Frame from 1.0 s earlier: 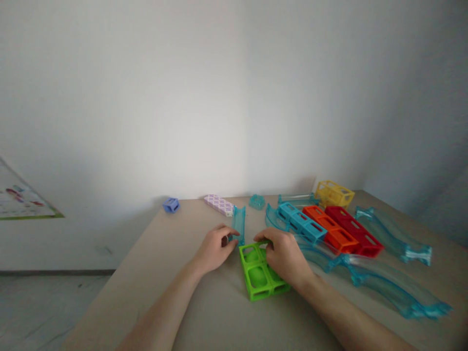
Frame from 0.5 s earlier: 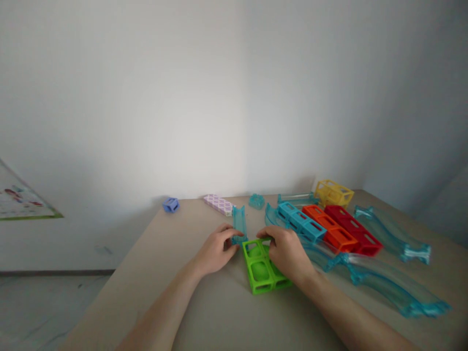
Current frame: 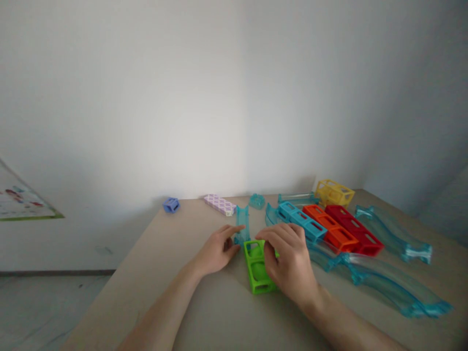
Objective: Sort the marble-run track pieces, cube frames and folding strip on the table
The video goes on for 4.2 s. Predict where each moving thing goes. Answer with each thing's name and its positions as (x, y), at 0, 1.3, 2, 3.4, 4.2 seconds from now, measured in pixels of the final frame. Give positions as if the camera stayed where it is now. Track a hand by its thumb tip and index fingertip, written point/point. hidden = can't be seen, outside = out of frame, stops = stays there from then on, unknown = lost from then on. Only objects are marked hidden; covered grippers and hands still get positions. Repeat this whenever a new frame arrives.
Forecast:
green cube frame block: (263, 266) (276, 252) stops
purple and white folding strip: (220, 204) (220, 204) (220, 204) (209, 218) (225, 254)
left hand: (239, 246)/(246, 228) (242, 243)/(248, 229) (244, 246)/(251, 229) (227, 222)/(221, 210) (222, 227)/(223, 237)
right hand: (269, 243)/(256, 243) (248, 297)/(233, 299) (246, 291)/(233, 293) (238, 322)/(223, 331) (226, 279)/(230, 281)

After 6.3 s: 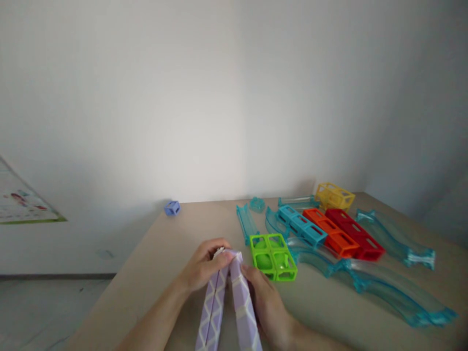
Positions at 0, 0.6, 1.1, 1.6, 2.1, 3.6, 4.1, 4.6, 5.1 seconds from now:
purple and white folding strip: (227, 292) (235, 283) (238, 275) (242, 270) (228, 274) (257, 241) (256, 226) (265, 231) (267, 230)
left hand: (232, 255)/(227, 265) (234, 258)/(229, 268) (234, 268)/(231, 275) (239, 273)/(241, 270) (213, 275)/(227, 296) (236, 259)/(226, 268) (247, 230)/(244, 246) (242, 228)/(245, 246) (248, 263)/(250, 240)
right hand: (240, 260)/(239, 291) (234, 271)/(241, 276) (248, 258)/(253, 295) (246, 257)/(250, 267) (243, 280)/(238, 282) (260, 236)/(261, 232) (248, 250)/(248, 232) (253, 253)/(253, 236) (267, 244)/(260, 232)

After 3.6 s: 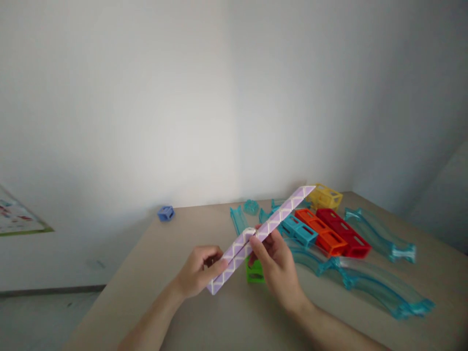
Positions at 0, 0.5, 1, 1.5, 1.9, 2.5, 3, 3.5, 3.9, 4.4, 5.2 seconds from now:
purple and white folding strip: (249, 244) (248, 228) (256, 233) (258, 232) (271, 233) (279, 233) (275, 234) (277, 234) (269, 236) stops
left hand: (228, 262)/(219, 272) (239, 233)/(236, 249) (234, 231)/(238, 249) (240, 266)/(241, 243) (238, 252)/(236, 246) (240, 246)/(244, 249) (236, 242)/(245, 258) (246, 256)/(238, 230) (241, 252)/(233, 235) (241, 253)/(231, 240) (247, 258)/(239, 243)
right hand: (251, 238)/(253, 234) (239, 253)/(240, 235) (244, 255)/(244, 238) (256, 245)/(251, 234) (257, 243)/(261, 236) (251, 240)/(259, 239) (249, 246)/(258, 240) (254, 238)/(259, 238) (251, 241)/(255, 239) (250, 245)/(258, 239) (248, 245)/(255, 244)

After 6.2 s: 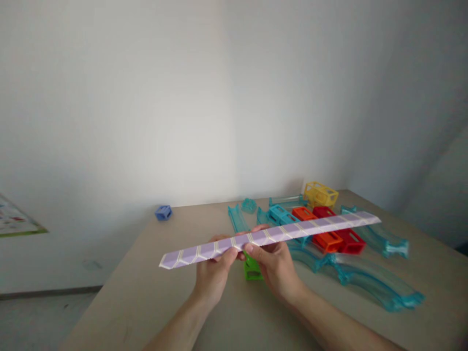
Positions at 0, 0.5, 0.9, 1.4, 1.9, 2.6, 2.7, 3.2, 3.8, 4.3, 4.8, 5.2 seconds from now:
purple and white folding strip: (271, 235) (235, 229) (207, 228) (196, 234) (193, 234) (195, 235) (197, 234) (197, 233) (203, 235) (191, 237) (187, 233) (202, 230)
left hand: (236, 247)/(236, 244) (188, 220)/(192, 225) (196, 221)/(197, 225) (228, 241)/(218, 232) (227, 243)/(214, 232) (228, 240)/(218, 239) (226, 241)/(217, 238) (225, 242)/(211, 230) (233, 250)/(219, 230) (234, 248)/(218, 239) (224, 238)/(221, 233) (229, 244)/(220, 234)
right hand: (246, 247)/(253, 232) (255, 236)/(255, 228) (256, 235)/(253, 231) (244, 243)/(241, 246) (244, 245)/(240, 249) (250, 248)/(244, 249) (251, 240)/(238, 255) (241, 250)/(237, 264) (245, 251)/(232, 269) (237, 265)/(229, 271) (241, 248)/(233, 256) (233, 263)/(236, 274)

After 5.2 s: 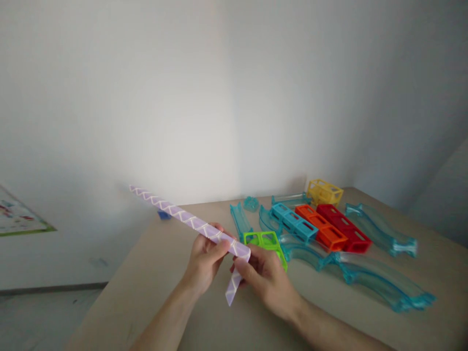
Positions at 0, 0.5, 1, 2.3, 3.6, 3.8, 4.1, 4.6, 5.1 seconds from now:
purple and white folding strip: (203, 227) (196, 223) (171, 229) (194, 200) (270, 219) (268, 221) stops
left hand: (230, 242)/(221, 232) (229, 248)/(220, 234) (233, 254)/(226, 238) (235, 252)/(234, 244) (243, 254)/(249, 274) (242, 252)/(246, 284) (241, 254)/(246, 281) (248, 257)/(250, 274) (244, 255)/(250, 260)
right hand: (234, 260)/(237, 272) (239, 256)/(241, 282) (242, 243)/(244, 291) (238, 251)/(244, 269) (246, 246)/(245, 244) (248, 244)/(246, 240) (247, 243)/(245, 241) (246, 237)/(245, 243) (248, 237)/(248, 232)

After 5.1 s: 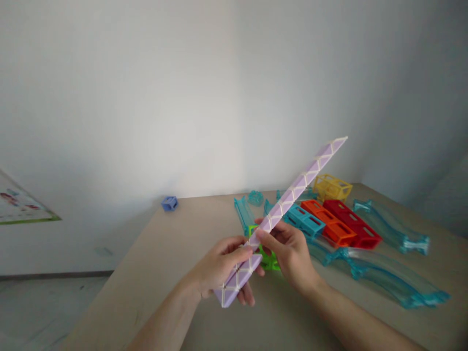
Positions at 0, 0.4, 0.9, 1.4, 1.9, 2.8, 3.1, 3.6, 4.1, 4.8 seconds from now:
purple and white folding strip: (273, 216) (264, 228) (257, 241) (263, 225) (259, 227) (263, 226) (266, 225) (268, 226) (274, 224) (275, 227)
left hand: (252, 248)/(257, 253) (252, 255)/(262, 266) (248, 260)/(268, 285) (258, 265)/(256, 256) (257, 269)/(239, 271) (257, 264)/(253, 262) (259, 267)/(258, 265) (262, 269)/(264, 276) (264, 264)/(259, 270) (242, 251)/(257, 260)
right hand: (257, 230)/(256, 226) (263, 236)/(252, 230) (264, 246)/(248, 233) (257, 230)/(255, 224) (255, 234)/(252, 228) (258, 225)/(259, 230) (261, 224)/(260, 239) (263, 227)/(259, 233) (261, 225)/(266, 232) (267, 233)/(257, 223)

